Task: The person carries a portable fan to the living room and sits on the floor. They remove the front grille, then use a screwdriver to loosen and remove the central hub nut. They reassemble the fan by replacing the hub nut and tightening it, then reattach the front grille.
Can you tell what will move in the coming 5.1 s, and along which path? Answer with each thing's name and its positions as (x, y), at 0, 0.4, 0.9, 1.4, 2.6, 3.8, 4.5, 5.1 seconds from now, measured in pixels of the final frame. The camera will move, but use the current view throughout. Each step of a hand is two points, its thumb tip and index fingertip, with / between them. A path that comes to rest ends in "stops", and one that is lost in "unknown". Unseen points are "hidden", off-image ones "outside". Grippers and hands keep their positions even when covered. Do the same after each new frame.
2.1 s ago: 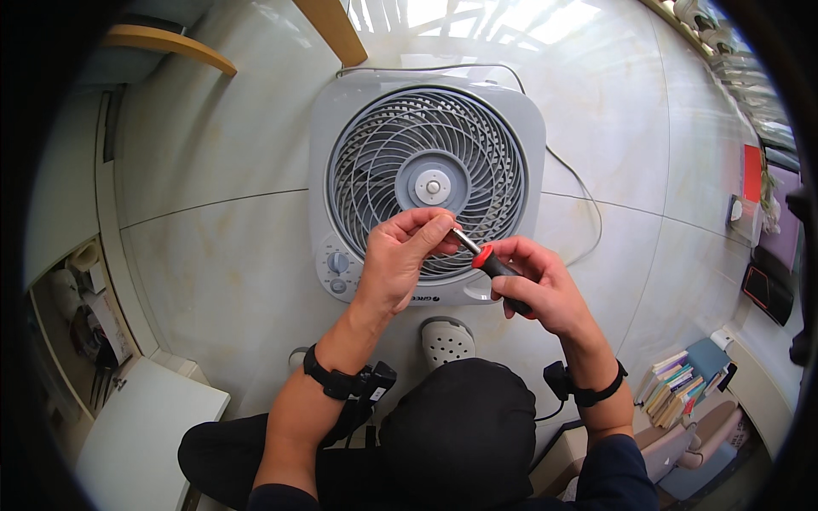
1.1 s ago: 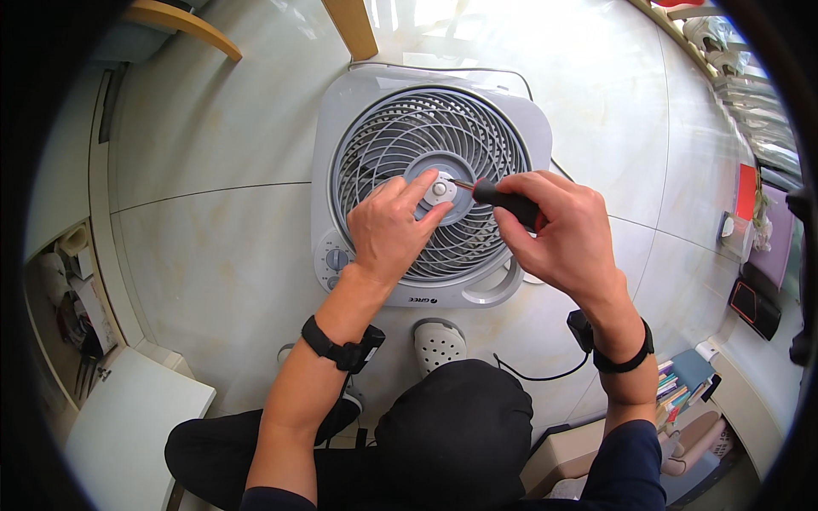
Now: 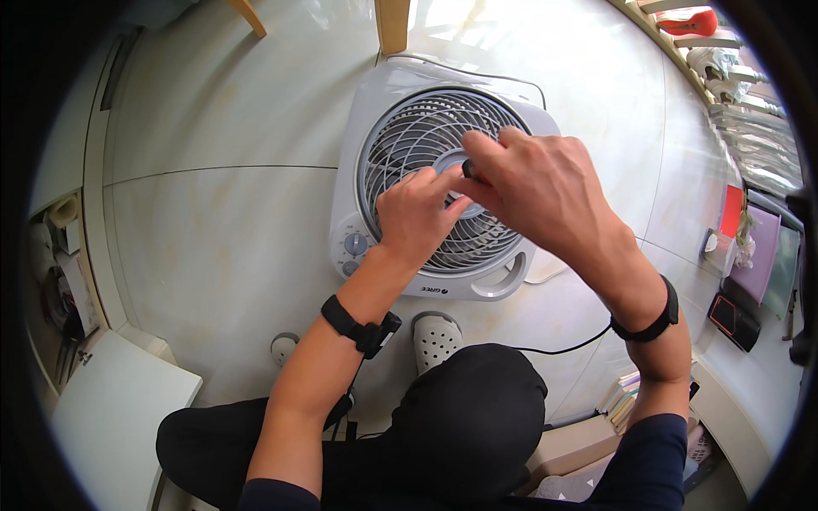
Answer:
red and black screwdriver: (470, 169) (500, 157) (481, 167) (486, 166) (485, 169) (489, 166) (495, 172) (517, 229)
left hand: (462, 202)/(457, 170) (471, 199)/(460, 172) (469, 196)/(454, 177) (473, 194)/(461, 165) (471, 192)/(459, 165) (469, 194)/(454, 164) (424, 193)/(432, 179) (423, 186)/(441, 180)
right hand: (479, 173)/(486, 156) (496, 162)/(527, 148) (466, 180)/(522, 165) (476, 152)/(527, 142) (462, 163)/(521, 158) (474, 163)/(506, 139) (485, 174)/(511, 166) (543, 235)/(547, 222)

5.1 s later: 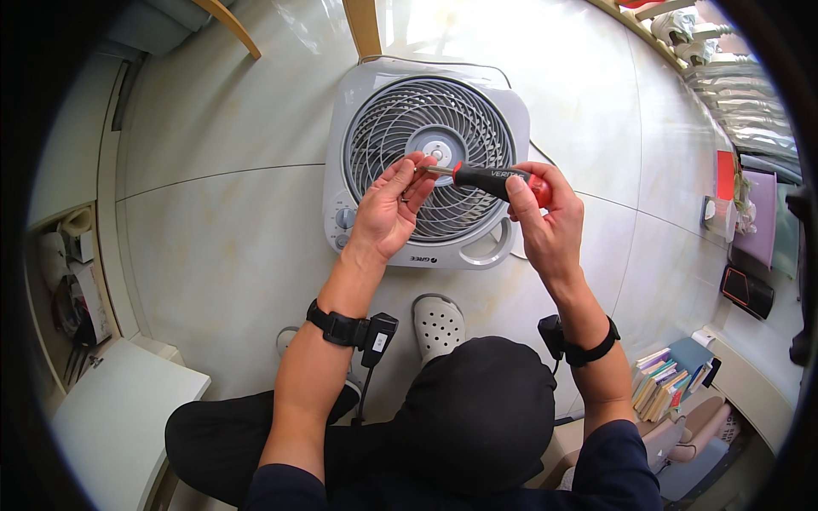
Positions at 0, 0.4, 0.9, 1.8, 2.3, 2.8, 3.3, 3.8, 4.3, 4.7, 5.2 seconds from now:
red and black screwdriver: (484, 179) (483, 180) (489, 189) (470, 159) (459, 157) (447, 146) (453, 151) (453, 156) (437, 159) (436, 161) (453, 155)
left hand: (401, 161)/(416, 155) (408, 163)/(422, 156) (422, 165)/(435, 159) (437, 178)/(435, 158) (438, 177)/(434, 162) (442, 175)/(434, 165) (446, 165)/(436, 161) (451, 166)/(443, 168) (452, 165)/(445, 163) stops
right hand: (508, 177)/(514, 171) (512, 172)/(511, 172) (526, 178)/(508, 197) (466, 161)/(486, 145) (447, 159)/(471, 141) (436, 153)/(474, 141) (437, 154)/(478, 134) (435, 149)/(469, 136) (438, 159)/(445, 139) (449, 166)/(451, 151) (455, 164)/(470, 146)

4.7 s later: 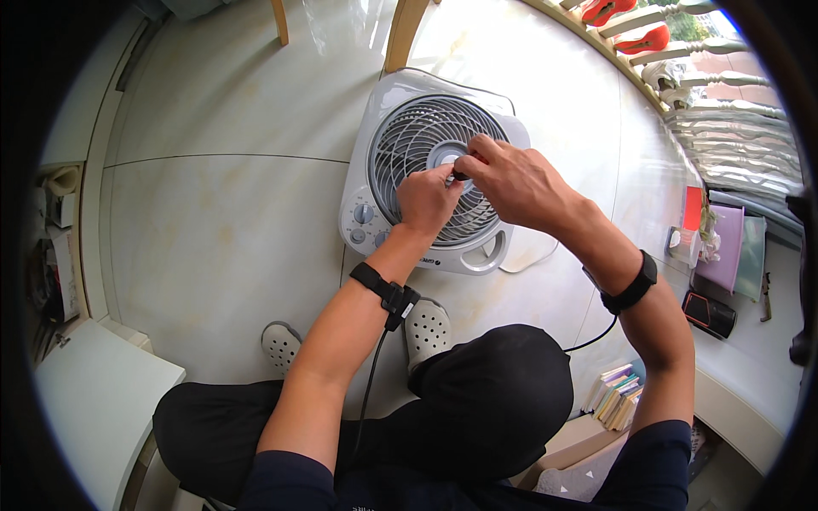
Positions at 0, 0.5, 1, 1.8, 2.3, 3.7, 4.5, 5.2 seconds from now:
red and black screwdriver: (461, 172) (473, 169) (464, 175) (475, 171) (475, 174) (490, 223) (497, 224) (514, 179)
left hand: (463, 179)/(456, 174) (460, 179)/(457, 175) (461, 178)/(455, 173) (411, 177)/(415, 159) (405, 159)/(424, 167) (428, 200)/(435, 192) (445, 200)/(454, 200) (474, 173)/(492, 175)
right hand: (472, 178)/(475, 165) (474, 177)/(488, 163) (468, 180)/(473, 162) (470, 176)/(484, 150) (474, 183)/(481, 162) (511, 224)/(507, 221) (513, 229)/(516, 220) (518, 191)/(527, 175)

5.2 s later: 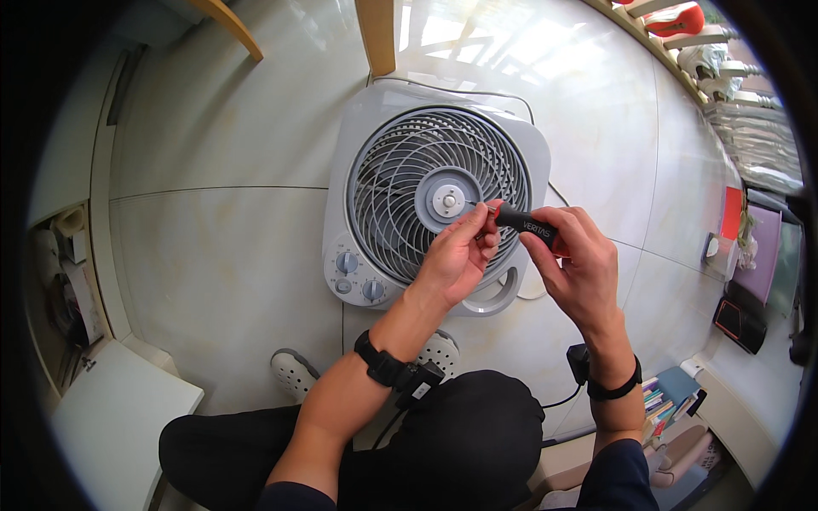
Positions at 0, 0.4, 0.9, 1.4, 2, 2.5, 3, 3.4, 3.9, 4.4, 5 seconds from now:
red and black screwdriver: (521, 221) (500, 214) (483, 210) (489, 209) (497, 210) (504, 214) (502, 214) (499, 214) (505, 214) (513, 217) (500, 204)
left hand: (477, 204)/(500, 204) (468, 204)/(488, 205) (466, 204)/(484, 204) (477, 197)/(493, 199) (489, 194)/(501, 191) stops
right hand: (526, 237)/(537, 216) (511, 230)/(513, 207) (486, 227)/(498, 206) (497, 211)/(528, 199) (487, 216)/(512, 205) (508, 197)/(507, 208) (499, 213)/(517, 213) (500, 209)/(517, 204) (509, 210)/(516, 206) (506, 223)/(524, 209) (500, 212)/(514, 205)

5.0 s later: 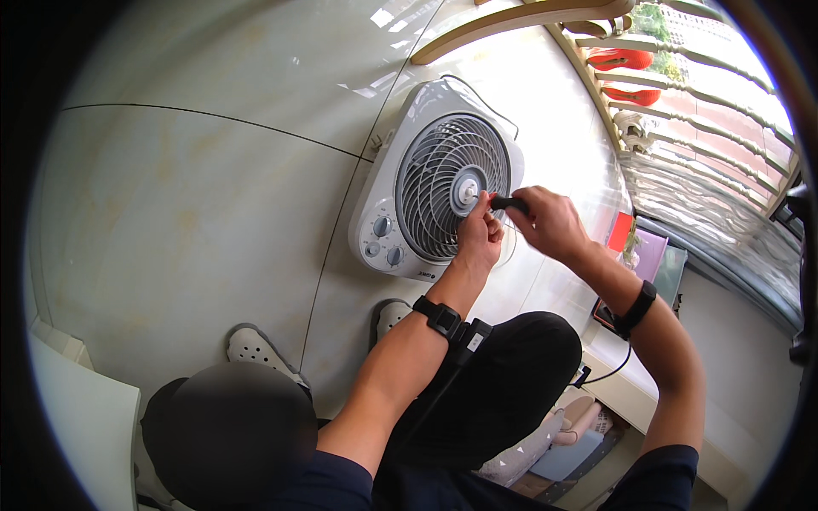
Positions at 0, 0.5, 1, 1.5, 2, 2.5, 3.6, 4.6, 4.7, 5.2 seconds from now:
red and black screwdriver: (507, 203) (510, 206) (511, 200) (512, 198) (505, 194) (501, 191) (511, 197) (512, 194) (520, 194) (513, 248)
left hand: (481, 191)/(493, 194) (481, 192)/(491, 196) (474, 189)/(488, 192) (478, 182)/(490, 183) (478, 182)/(490, 183) (477, 184)/(490, 182) (480, 178)/(492, 182) (498, 214)/(508, 218) (502, 215)/(512, 220) (461, 214)/(468, 212)
right hand: (510, 209)/(514, 206) (507, 216)/(514, 199) (519, 213)/(510, 194) (523, 209)/(509, 189) (526, 210)/(509, 191) (516, 207)/(503, 192) (521, 182)/(517, 197) (519, 208)/(516, 188) (527, 208)/(524, 187) (516, 263)/(516, 245)

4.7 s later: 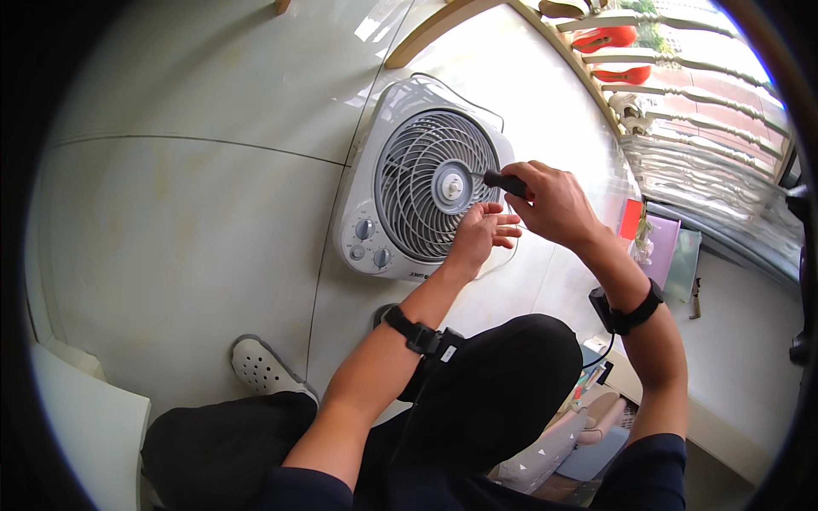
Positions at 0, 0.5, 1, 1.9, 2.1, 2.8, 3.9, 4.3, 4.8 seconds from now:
red and black screwdriver: (504, 183) (505, 241) (495, 249) (492, 248) (490, 246) (525, 213) (489, 191) (485, 189) (475, 194)
left hand: (492, 208)/(503, 213) (448, 211)/(457, 209) (430, 203)/(437, 205) (457, 212)/(464, 210) (457, 212)/(458, 203) (514, 347)/(514, 331) (452, 182)/(463, 190) stops
right hand: (513, 197)/(507, 175) (509, 256)/(509, 237) (497, 262)/(499, 243) (503, 259)/(490, 239) (502, 259)/(490, 235) (532, 225)/(526, 202) (498, 205)/(493, 184) (492, 201)/(490, 182) (478, 206)/(480, 187)

